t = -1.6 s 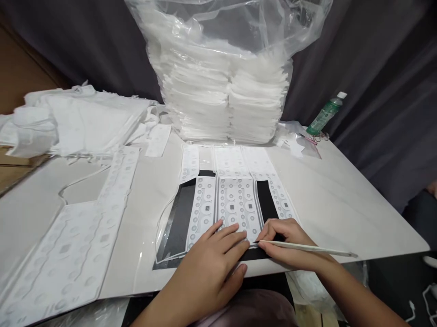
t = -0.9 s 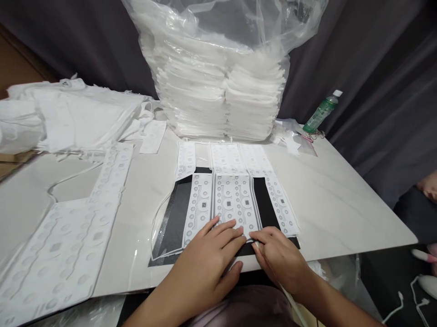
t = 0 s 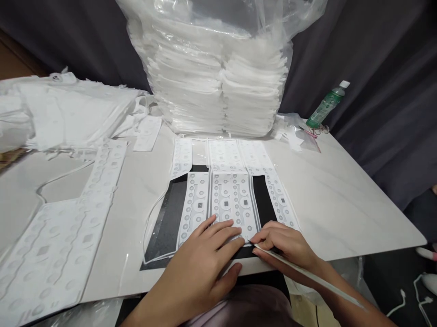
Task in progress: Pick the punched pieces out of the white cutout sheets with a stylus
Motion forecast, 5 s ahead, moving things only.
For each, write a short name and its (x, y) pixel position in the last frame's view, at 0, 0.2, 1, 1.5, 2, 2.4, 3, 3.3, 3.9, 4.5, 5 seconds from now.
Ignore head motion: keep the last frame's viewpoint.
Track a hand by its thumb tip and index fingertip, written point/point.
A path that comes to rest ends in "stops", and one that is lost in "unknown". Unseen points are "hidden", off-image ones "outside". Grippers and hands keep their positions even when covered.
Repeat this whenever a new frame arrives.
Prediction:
white stylus with dark tip: (304, 272) (304, 274) (327, 262) (332, 251) (340, 257) (333, 267) (294, 276) (292, 280) (291, 275) (278, 276) (273, 280)
left hand: (236, 262)/(249, 243) (236, 263)/(249, 242) (235, 264)/(246, 245) (241, 233)/(244, 239) (246, 237)/(246, 243) (238, 238)/(241, 241) (241, 238)/(248, 233) (238, 237)/(242, 239) (238, 238)/(239, 243) stops
right hand: (259, 250)/(262, 257) (258, 250)/(262, 256) (284, 230)/(283, 236) (284, 223)/(289, 231) (289, 224)/(293, 233) (292, 234)/(287, 230) (256, 244)/(271, 245) (251, 250)/(270, 249) (253, 243)/(270, 247) (259, 242)/(264, 251) (262, 242)/(260, 252)

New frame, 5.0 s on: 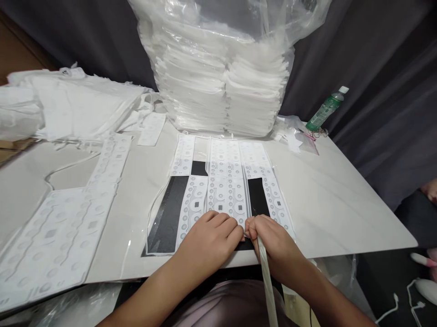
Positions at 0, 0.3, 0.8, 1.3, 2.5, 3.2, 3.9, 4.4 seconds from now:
white stylus with dark tip: (266, 270) (274, 264) (244, 176) (236, 164) (261, 235) (259, 237) stops
white punched cutout sheet: (226, 184) (225, 185) (221, 182) (219, 173) (222, 171) stops
left hand: (237, 230)/(235, 237) (234, 234)/(235, 225) (217, 152)/(203, 139) (207, 138)/(200, 134) (233, 216)/(233, 223) (229, 225)/(232, 223) (226, 222)/(227, 227) (230, 219)/(233, 228)
right hand: (257, 235)/(255, 244) (261, 236)/(262, 243) (234, 168)/(236, 160) (230, 158)/(236, 156) (241, 239)/(237, 210) (240, 237)/(239, 211) (238, 235)/(229, 206) (238, 236)/(233, 214)

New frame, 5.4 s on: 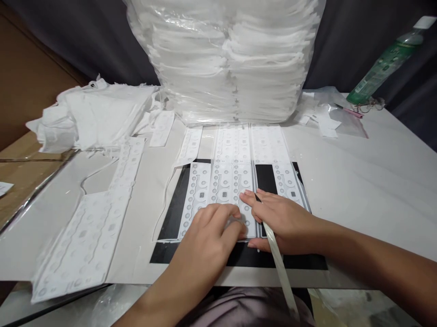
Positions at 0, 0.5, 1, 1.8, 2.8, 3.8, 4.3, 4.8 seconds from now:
white stylus with dark tip: (277, 254) (278, 255) (275, 255) (276, 252) (279, 258) (374, 240) (374, 224) (406, 258)
left hand: (235, 231)/(239, 233) (241, 230)/(241, 236) (244, 231)/(245, 230) (232, 231)/(237, 230) (246, 230)/(255, 229) (238, 253)/(240, 262) (292, 263)/(296, 228) (281, 251)/(293, 222)
right hand: (250, 245)/(241, 205) (251, 245)/(242, 201) (249, 244)/(241, 200) (250, 242)/(239, 199) (253, 241)/(241, 202) (317, 210)/(311, 199) (311, 222)/(307, 222) (320, 221)/(306, 217)

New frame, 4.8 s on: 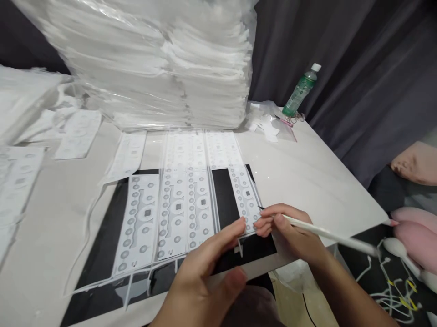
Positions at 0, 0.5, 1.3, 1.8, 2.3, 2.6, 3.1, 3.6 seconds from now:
white stylus with dark tip: (320, 232) (259, 269) (280, 248) (321, 221) (303, 208) (309, 221) (313, 238) (289, 281)
left hand: (238, 257)/(247, 225) (175, 232)/(215, 227) (240, 281)/(250, 231) (254, 259)/(259, 228) (256, 260)/(259, 229) (258, 260)/(258, 228) (262, 261)/(258, 229) (266, 262)/(257, 233)
right hand: (267, 218)/(258, 217) (221, 230)/(215, 238) (252, 221)/(252, 228) (290, 205)/(266, 199) (265, 227)/(264, 231) (264, 225)/(267, 231) (264, 228)/(268, 237) (265, 239)/(258, 242)

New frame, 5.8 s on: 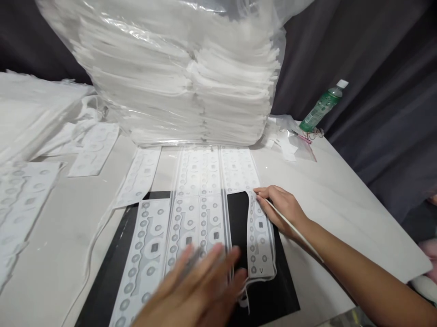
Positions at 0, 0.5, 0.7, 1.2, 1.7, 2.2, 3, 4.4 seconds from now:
white stylus with dark tip: (288, 223) (300, 187) (311, 189) (257, 203) (256, 213) (250, 231) (233, 210) (200, 218)
white punched cutout sheet: (199, 200) (201, 206) (199, 220) stops
left hand: (217, 298)/(248, 277) outside/(287, 285) (243, 322)/(256, 268) outside/(228, 277) (205, 326)/(227, 276) outside/(231, 280) (177, 326)/(183, 269) (169, 326)/(176, 268)
right hand: (262, 199)/(258, 201) (285, 176)/(284, 177) (276, 181)/(276, 183) (220, 205)/(222, 208) (220, 208)/(220, 214) (223, 209)/(221, 214) (197, 213)/(196, 217) (159, 222)/(161, 225)

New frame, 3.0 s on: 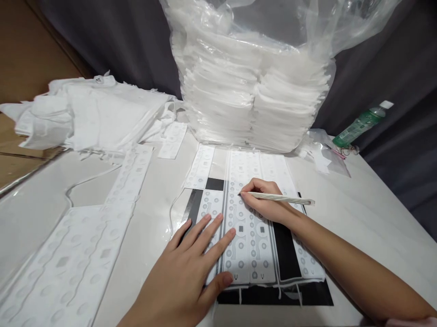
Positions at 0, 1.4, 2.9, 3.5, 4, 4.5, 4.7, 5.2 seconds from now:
white stylus with dark tip: (276, 197) (250, 197) (282, 238) (260, 212) (246, 221) (237, 237) (245, 222) (230, 237)
left hand: (230, 273)/(237, 232) (225, 271)/(230, 231) (221, 270)/(225, 233) (217, 264)/(227, 239) stops
right hand: (245, 194)/(244, 197) (218, 195)/(219, 198) (241, 218)/(239, 221) (224, 198)/(231, 200) (222, 201)/(230, 203) (230, 210)/(227, 210) (226, 200)/(234, 201) (229, 210)/(224, 209)

